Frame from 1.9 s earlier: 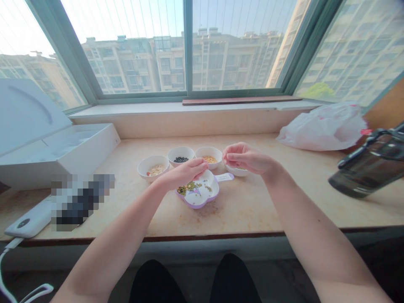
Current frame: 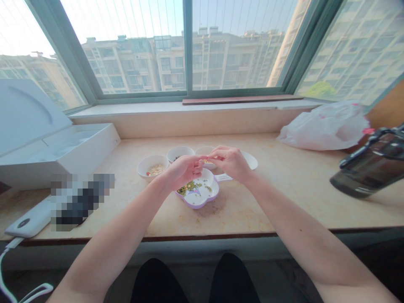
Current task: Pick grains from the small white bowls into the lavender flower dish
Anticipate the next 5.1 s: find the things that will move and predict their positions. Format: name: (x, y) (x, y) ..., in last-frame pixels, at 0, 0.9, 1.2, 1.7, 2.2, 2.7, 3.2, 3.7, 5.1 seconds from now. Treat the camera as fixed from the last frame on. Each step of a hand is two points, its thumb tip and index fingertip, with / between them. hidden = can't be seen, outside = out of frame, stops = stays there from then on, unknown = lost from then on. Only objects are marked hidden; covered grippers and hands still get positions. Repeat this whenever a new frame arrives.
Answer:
green mung bean: (207, 157) (215, 171) (221, 148) hidden hidden hidden hidden hidden hidden
green mung bean: hidden hidden hidden (202, 159) (204, 160) (202, 160) (207, 154) (213, 156) (219, 147)
left hand: (207, 158)/(211, 160) (202, 195)/(200, 196) (204, 177)/(200, 183) (204, 160)/(200, 169) (210, 159)/(202, 168) (210, 161)/(202, 166) (206, 156)/(209, 158) (209, 187)/(212, 188) (207, 156)/(199, 167)
right hand: (206, 159)/(205, 161) (219, 179)/(219, 177) (222, 150)/(224, 157) (234, 157)/(235, 161) (205, 163)/(204, 162) (203, 163)/(200, 162) (207, 156)/(205, 159) (213, 159)/(212, 161) (218, 145)/(221, 157)

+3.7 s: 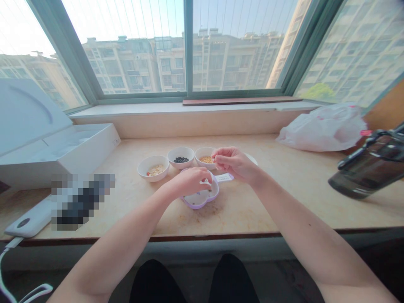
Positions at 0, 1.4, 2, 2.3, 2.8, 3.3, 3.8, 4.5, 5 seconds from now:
green mung bean: (213, 157) (219, 148) hidden hidden hidden hidden hidden hidden hidden
green mung bean: hidden (201, 159) (202, 158) (205, 159) (207, 158) (209, 157) (210, 156) hidden hidden
left hand: (209, 188)/(211, 189) (207, 157)/(199, 167) (207, 155)/(201, 165) (207, 157)/(203, 166) (207, 167)/(205, 175) (210, 194)/(211, 198) (205, 173)/(201, 178) (209, 159)/(201, 169) (209, 158)/(202, 167)
right hand: (213, 160)/(212, 162) (218, 146)/(221, 157) (219, 155)/(219, 157) (203, 166)/(203, 163) (205, 160)/(206, 162) (207, 160)/(209, 161) (211, 158)/(207, 161) (234, 154)/(233, 155) (208, 161)/(208, 159)

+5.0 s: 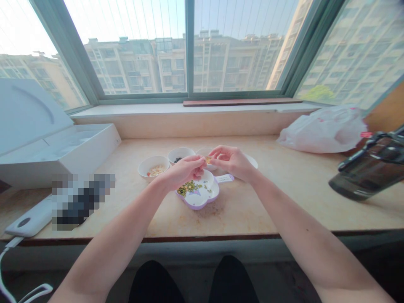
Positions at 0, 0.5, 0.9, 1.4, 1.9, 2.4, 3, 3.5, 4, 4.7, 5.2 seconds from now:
green mung bean: (205, 160) (205, 160) (210, 155) (207, 158) (224, 145) hidden hidden hidden hidden hidden hidden
green mung bean: hidden hidden hidden hidden hidden (203, 160) (205, 161) (210, 155) (207, 158) (206, 159) (231, 142)
left hand: (210, 159)/(203, 168) (209, 161)/(203, 165) (207, 168)/(207, 173) (207, 190)/(207, 192) (206, 168)/(201, 176) (207, 159)/(201, 168) (211, 160)/(203, 167) (208, 183)/(210, 186) (206, 189)/(210, 193) (205, 188)/(205, 191) (206, 169)/(203, 177)
right hand: (209, 162)/(208, 160) (203, 163)/(203, 163) (207, 159)/(207, 157) (206, 161)/(206, 161) (224, 141)/(222, 151) (238, 159)/(233, 161) (202, 167)/(202, 165) (208, 158)/(206, 161) (206, 161)/(205, 164) (209, 162)/(204, 162) (231, 143)/(232, 148)

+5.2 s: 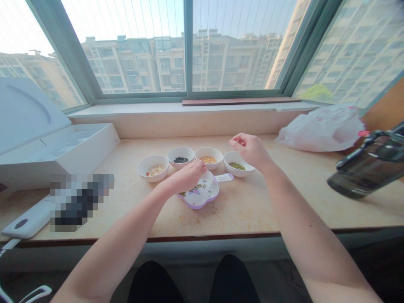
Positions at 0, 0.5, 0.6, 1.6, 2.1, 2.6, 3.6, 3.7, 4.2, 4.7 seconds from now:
green mung bean: hidden (204, 159) (204, 159) (204, 156) (209, 154) (216, 168) (224, 144) hidden hidden hidden
left hand: (206, 168)/(203, 176) (210, 158)/(202, 168) (211, 158)/(202, 167) (207, 160)/(208, 162) (205, 156)/(211, 158) (208, 186)/(211, 188) (206, 172)/(204, 178) (206, 166)/(202, 174) (210, 160)/(203, 170) (212, 161)/(205, 168)
right hand: (230, 142)/(231, 147) (221, 153)/(221, 155) (214, 154)/(213, 157) (207, 159)/(203, 158) (208, 157)/(206, 158) (217, 169)/(216, 169) (222, 143)/(227, 155) (225, 146)/(231, 156) (215, 155)/(215, 158) (203, 166)/(201, 164)

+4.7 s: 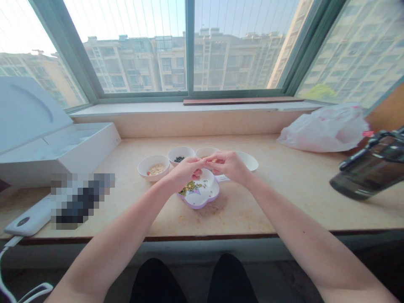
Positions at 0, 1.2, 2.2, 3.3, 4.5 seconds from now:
green mung bean: (205, 160) (219, 156) hidden hidden hidden
green mung bean: hidden hidden (202, 158) (204, 160) (212, 154)
left hand: (212, 161)/(206, 168) (211, 192)/(211, 195) (207, 158)/(199, 166) (206, 163)/(203, 168) (190, 178)/(192, 184)
right hand: (204, 166)/(202, 164) (220, 158)/(221, 161) (234, 157)/(236, 160) (203, 164)/(204, 163) (212, 157)/(209, 158)

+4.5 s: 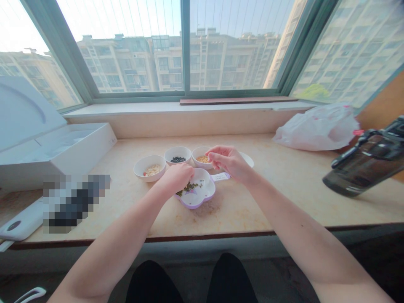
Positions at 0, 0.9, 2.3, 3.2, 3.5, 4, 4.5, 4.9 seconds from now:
green mung bean: (208, 154) (209, 154) (225, 140) hidden hidden hidden hidden hidden
green mung bean: hidden hidden hidden (201, 161) (199, 162) (207, 155) (205, 155) (208, 157)
left hand: (187, 178)/(189, 183) (187, 177)/(190, 186) (192, 177)/(197, 182) (206, 164)/(197, 162) (206, 162)/(202, 159) (198, 179)/(201, 186) (200, 182)/(201, 186) (199, 172)/(199, 175)
right hand: (208, 156)/(205, 158) (209, 156)/(207, 160) (224, 141)/(224, 146) (201, 166)/(199, 163) (199, 165)/(201, 167) (204, 157)/(204, 162) (203, 158)/(204, 162) (209, 160)/(208, 165)

